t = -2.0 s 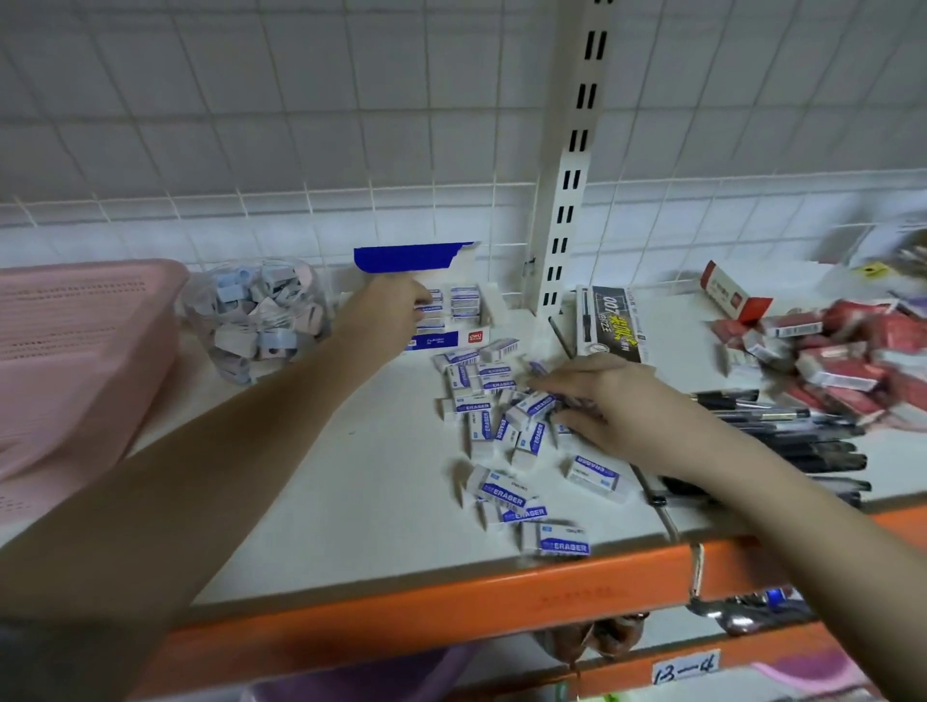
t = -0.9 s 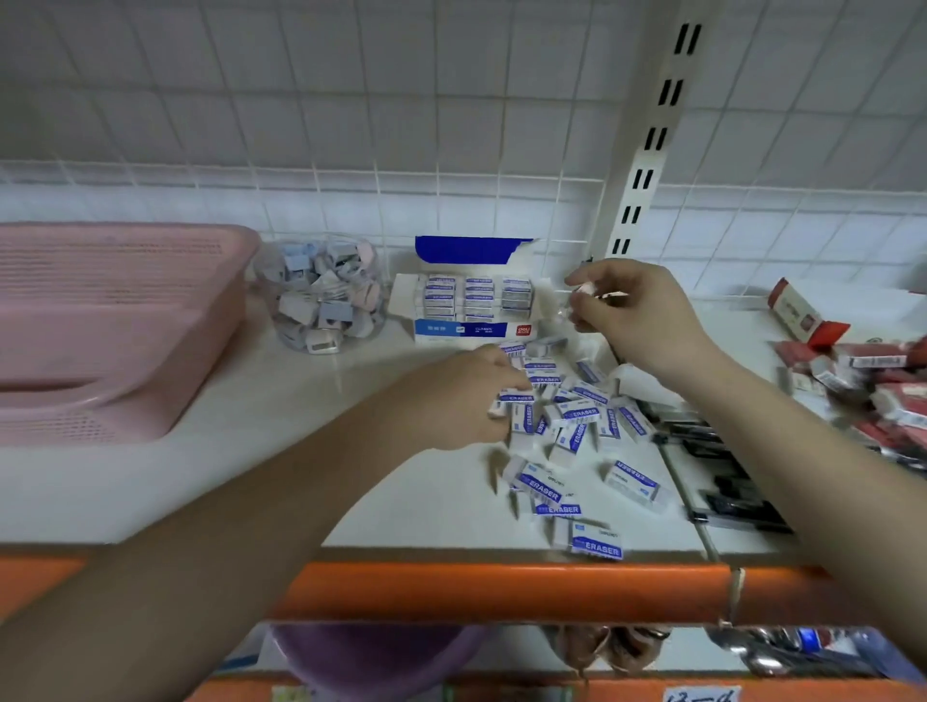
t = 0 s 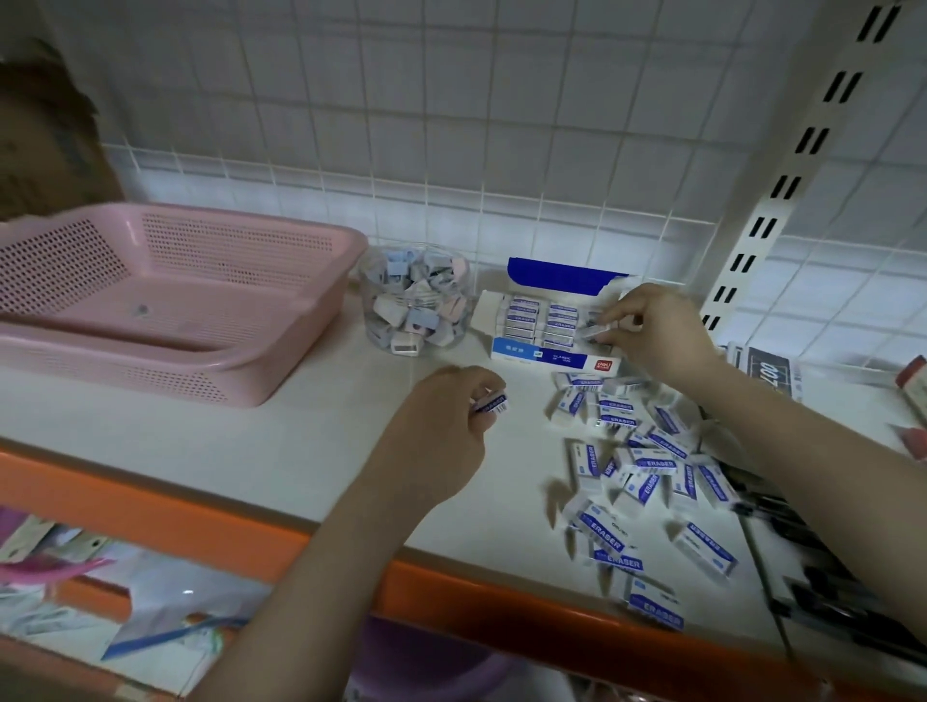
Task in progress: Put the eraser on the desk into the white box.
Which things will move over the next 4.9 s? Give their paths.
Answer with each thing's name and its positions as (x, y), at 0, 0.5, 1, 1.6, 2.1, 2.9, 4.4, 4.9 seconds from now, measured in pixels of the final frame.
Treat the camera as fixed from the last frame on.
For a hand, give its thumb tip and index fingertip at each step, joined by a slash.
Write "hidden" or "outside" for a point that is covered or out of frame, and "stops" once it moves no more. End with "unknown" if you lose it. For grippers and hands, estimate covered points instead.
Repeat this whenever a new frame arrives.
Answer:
white eraser with blue sleeve: (490, 405) (491, 395) (487, 381) (600, 329) hidden hidden hidden hidden
white eraser with blue sleeve: (646, 460) (646, 460) (646, 460) (645, 459) (734, 446) (699, 407) hidden hidden
white eraser with blue sleeve: (568, 404) (568, 404) (568, 404) (568, 404) (568, 404) (573, 402) (498, 328) (539, 326)
left hand: (487, 403)/(504, 376) (493, 394)/(506, 370) (491, 383)/(499, 349) (595, 338)/(595, 310) (582, 337)/(590, 334) (583, 424)/(587, 388) (501, 340)/(508, 311) (548, 327)/(560, 314)
right hand: (599, 334)/(595, 322) (607, 339)/(596, 341) (593, 344)/(579, 343) (635, 479)/(610, 434) (717, 461)/(723, 451) (683, 420)/(690, 368) (613, 360)/(603, 363) (642, 432)/(629, 430)

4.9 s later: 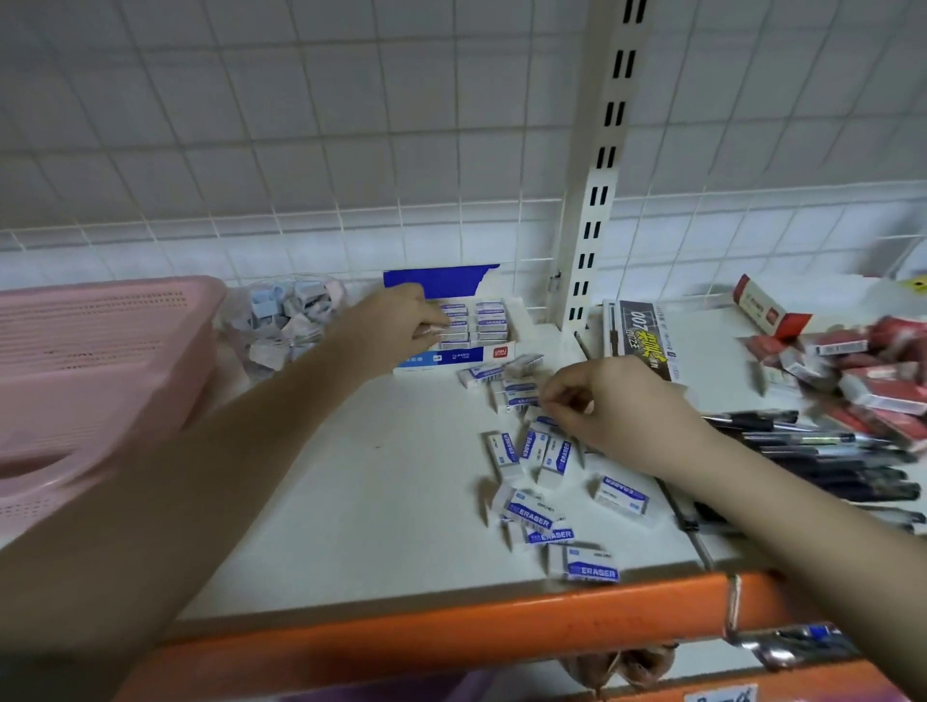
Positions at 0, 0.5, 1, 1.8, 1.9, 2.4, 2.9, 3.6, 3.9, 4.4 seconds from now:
white eraser with blue sleeve: (481, 375) (481, 375) (481, 375) (481, 375) (481, 375) (481, 375) (481, 375) (459, 402) (404, 423) (336, 417)
white eraser with blue sleeve: (516, 388) (516, 388) (516, 388) (516, 388) (516, 388) (516, 388) (516, 388) (538, 361) (467, 325) (428, 330)
left hand: (441, 329)/(450, 313) (427, 334)/(450, 337) (425, 336)/(440, 332) (419, 335)/(411, 309) (418, 340)/(407, 314) (408, 334)/(398, 317) (466, 343)/(467, 351) (446, 411)/(441, 399) (393, 422)/(395, 413) (319, 417)/(328, 405)
right hand: (547, 406)/(536, 408) (548, 414)/(538, 418) (508, 326)/(498, 322) (476, 340)/(470, 309) (460, 343)/(456, 307) (474, 342)/(458, 299) (545, 336)/(535, 320) (533, 365)/(558, 385) (469, 324)/(460, 328) (428, 335)/(419, 323)

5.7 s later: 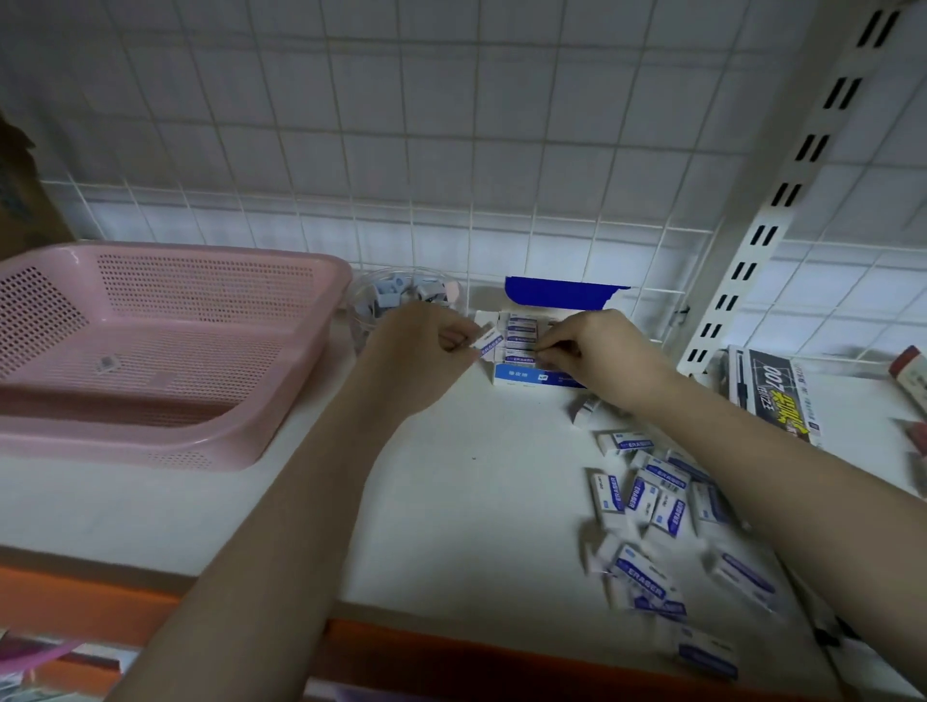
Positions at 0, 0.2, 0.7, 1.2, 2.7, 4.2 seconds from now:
white eraser with blue sleeve: (487, 340) (508, 337) hidden hidden hidden hidden
white eraser with blue sleeve: (744, 580) (744, 580) (734, 564) (723, 548) (622, 367) hidden
white eraser with blue sleeve: (587, 411) (587, 411) (587, 411) (587, 411) (469, 440) (447, 429)
left hand: (474, 344)/(480, 322) (500, 334)/(502, 316) (516, 354)/(515, 334) (512, 342)/(509, 330) (487, 431)/(478, 396) (439, 423)/(448, 408)
right hand: (544, 350)/(531, 350) (593, 408)/(582, 407) (669, 515)/(623, 452) (689, 525)/(661, 469) (612, 379)/(621, 371) (565, 362)/(558, 358)

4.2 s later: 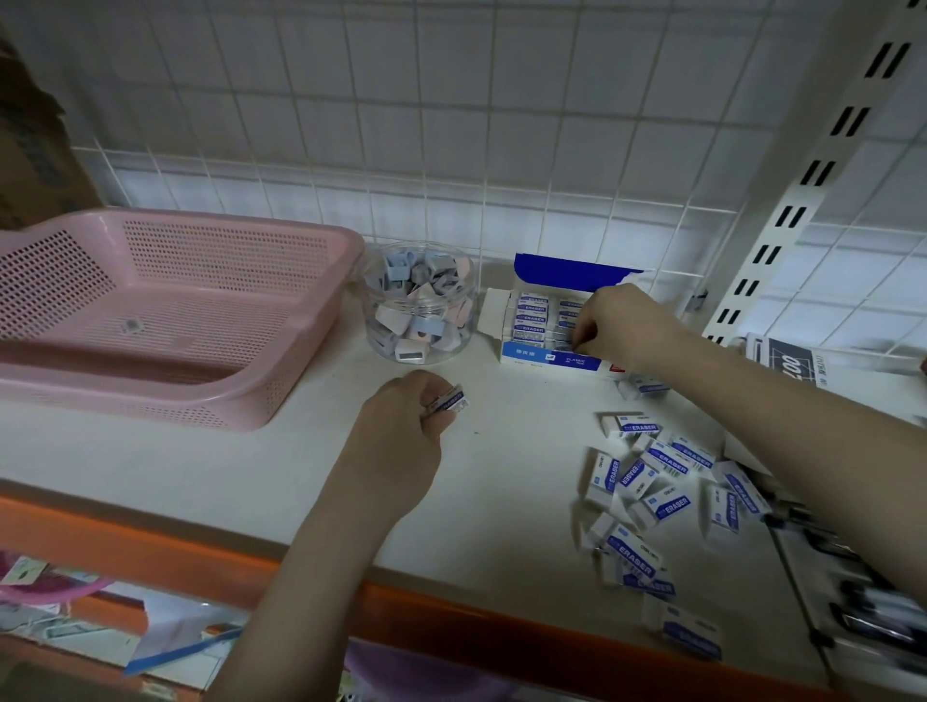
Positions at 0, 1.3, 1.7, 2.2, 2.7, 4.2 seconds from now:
white eraser with blue sleeve: (721, 512) (725, 512) (770, 500) (789, 417) (584, 329) (604, 335)
white eraser with blue sleeve: (645, 385) (645, 385) (658, 388) (616, 385) (499, 384) (529, 335)
left hand: (441, 396)/(451, 382) (555, 343)/(557, 323) (654, 372)/(632, 378) (607, 389)/(597, 380) (492, 386)/(491, 377) (531, 344)/(526, 331)
right hand: (574, 343)/(567, 339) (686, 518)/(681, 478) (785, 522)/(755, 446) (736, 421)/(772, 447) (592, 321)/(578, 314) (615, 344)/(611, 348)

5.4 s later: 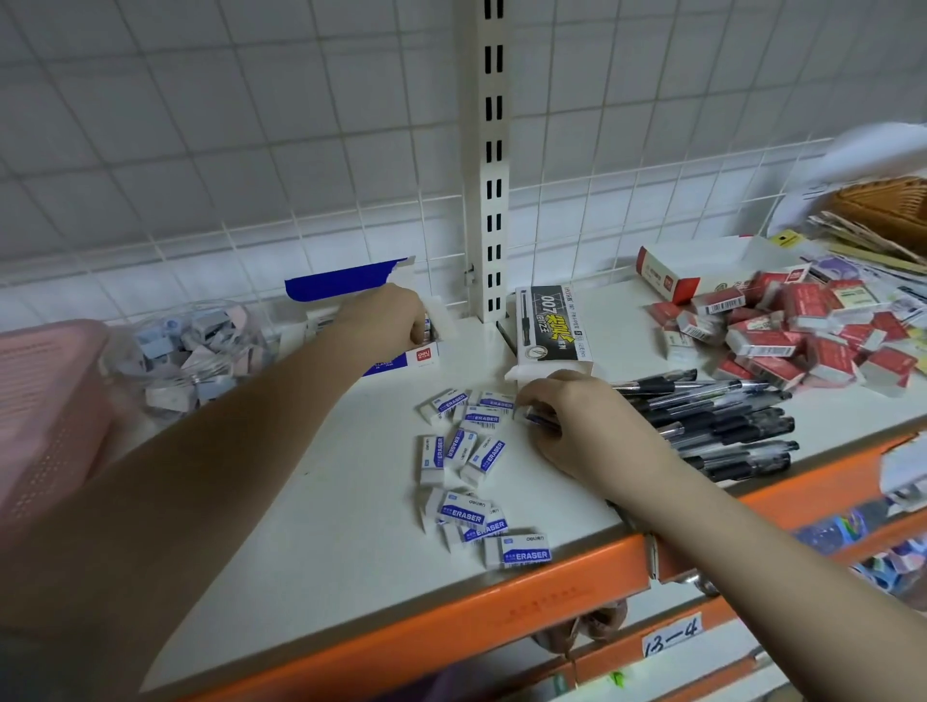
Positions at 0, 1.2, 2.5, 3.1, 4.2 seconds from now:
white eraser with blue sleeve: (542, 417) (546, 372) (410, 334) (416, 335) hidden
white eraser with blue sleeve: (443, 404) (451, 402) (300, 460) (298, 444) (415, 326)
white eraser with blue sleeve: (494, 402) (494, 402) (494, 402) (494, 402) (521, 410)
left hand: (403, 327)/(416, 340) (450, 390)/(459, 372) (309, 464)/(312, 444) (304, 448)/(306, 421) (415, 334)/(413, 317)
right hand: (540, 417)/(511, 400) (543, 370)/(530, 341) (408, 333)/(399, 322) (411, 330)/(415, 320) (500, 430)/(479, 377)

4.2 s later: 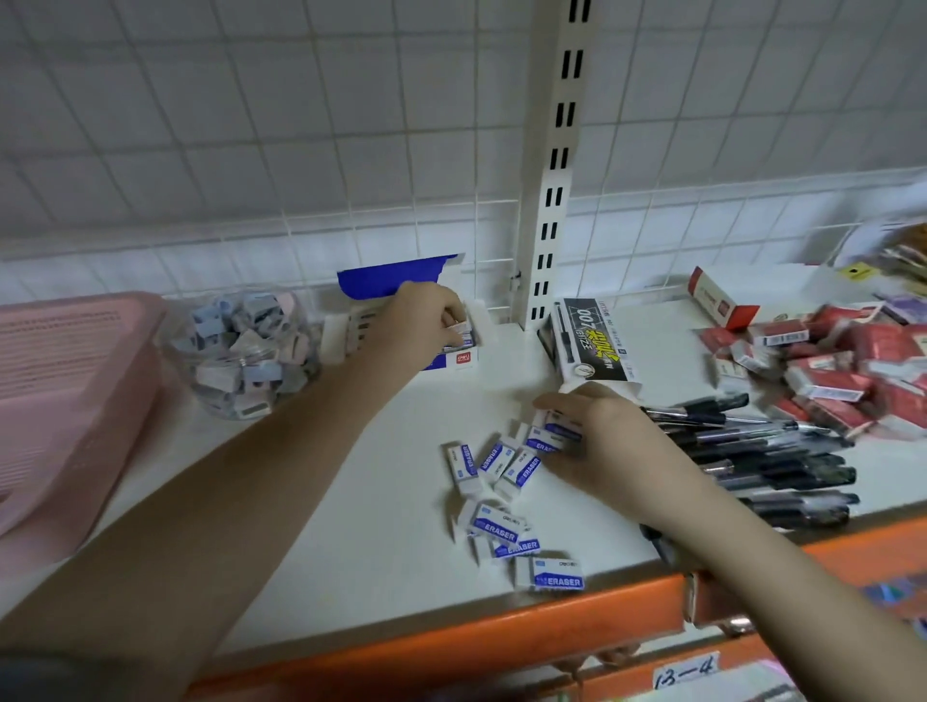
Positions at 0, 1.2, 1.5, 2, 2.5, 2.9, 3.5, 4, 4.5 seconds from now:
white eraser with blue sleeve: (559, 427) (517, 360) (423, 345) (394, 352) (393, 355) (390, 355) (387, 355) (384, 354) (417, 340)
white eraser with blue sleeve: (462, 466) (433, 474) (381, 482) (309, 487) (301, 497) (300, 502) (281, 516) (273, 521) (294, 390)
left hand: (456, 336)/(456, 319) (441, 485)/(447, 462) (382, 487)/(380, 490) (314, 487)/(322, 468) (312, 492)/(319, 475) (313, 496)/(321, 492) (296, 514)/(304, 502) (291, 522)/(297, 512) (309, 389)/(315, 377)
right hand: (537, 445)/(520, 388) (506, 371)/(503, 363) (431, 340)/(415, 328) (414, 353)/(389, 355) (409, 343)/(372, 367) (392, 355)/(374, 374) (404, 361)/(384, 364) (406, 364)/(378, 349) (414, 363)/(405, 335)

